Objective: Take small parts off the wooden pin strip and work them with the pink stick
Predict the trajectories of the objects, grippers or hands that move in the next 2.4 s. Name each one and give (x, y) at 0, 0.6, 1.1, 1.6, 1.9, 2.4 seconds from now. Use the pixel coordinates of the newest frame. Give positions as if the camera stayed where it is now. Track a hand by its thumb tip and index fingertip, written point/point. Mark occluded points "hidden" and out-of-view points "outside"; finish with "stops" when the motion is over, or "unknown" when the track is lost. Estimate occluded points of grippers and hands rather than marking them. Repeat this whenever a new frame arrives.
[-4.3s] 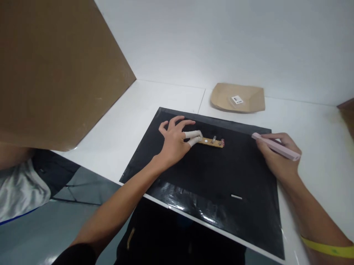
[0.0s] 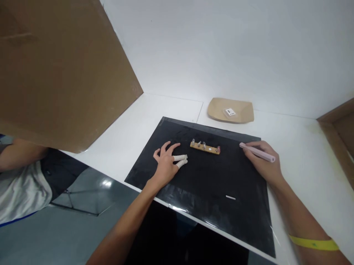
pink stick: (258, 152) (268, 149) (276, 155) (271, 157) (271, 159) (268, 161)
left hand: (185, 159)/(187, 158) (185, 159)/(188, 158) (186, 158)/(188, 157) (215, 136)/(216, 132) (203, 132)/(203, 128) (186, 126)/(183, 122)
right hand: (244, 149)/(246, 146) (251, 143)/(256, 142) (264, 147)/(267, 146) (260, 149)/(261, 149) (257, 150)/(260, 152) (254, 152)/(257, 155)

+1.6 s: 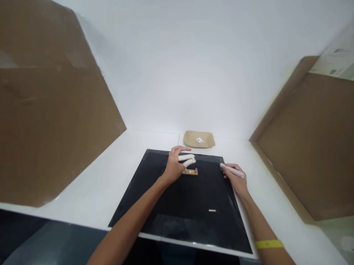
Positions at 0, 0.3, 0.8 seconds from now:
left hand: (192, 160)/(192, 157) (183, 158)/(183, 155) (169, 155)/(167, 152)

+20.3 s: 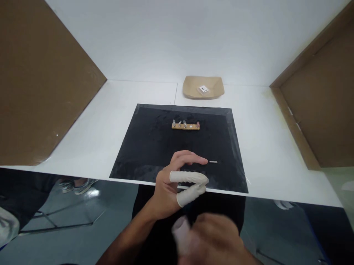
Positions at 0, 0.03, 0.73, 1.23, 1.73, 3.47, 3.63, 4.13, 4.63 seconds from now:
pink stick: hidden hidden hidden (217, 194) (209, 191) hidden hidden hidden (272, 212)
small translucent gray part: hidden hidden (205, 174) (203, 171) (200, 167) (176, 188) (184, 187) (197, 176) (196, 175)
left hand: (205, 186)/(210, 184) (206, 185)/(210, 183) (201, 175)/(205, 174) (195, 173)/(202, 171) (193, 168)/(198, 166) (187, 194)/(187, 189) (193, 191)/(193, 186) (193, 175)/(195, 173) (193, 177)/(194, 174)

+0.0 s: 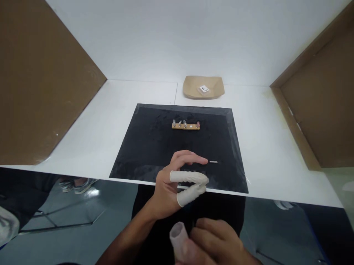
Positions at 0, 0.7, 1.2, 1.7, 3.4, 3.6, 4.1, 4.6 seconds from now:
pink stick: hidden hidden (217, 195) (210, 191) hidden hidden hidden (272, 212)
small translucent gray part: hidden (205, 174) (203, 171) (200, 167) (176, 188) (184, 187) (197, 176) (196, 175)
left hand: (206, 185)/(211, 183) (201, 175)/(205, 174) (195, 173)/(202, 171) (193, 168)/(198, 166) (187, 194)/(187, 189) (193, 191)/(194, 186) (193, 175)/(195, 173) (194, 177)/(194, 174)

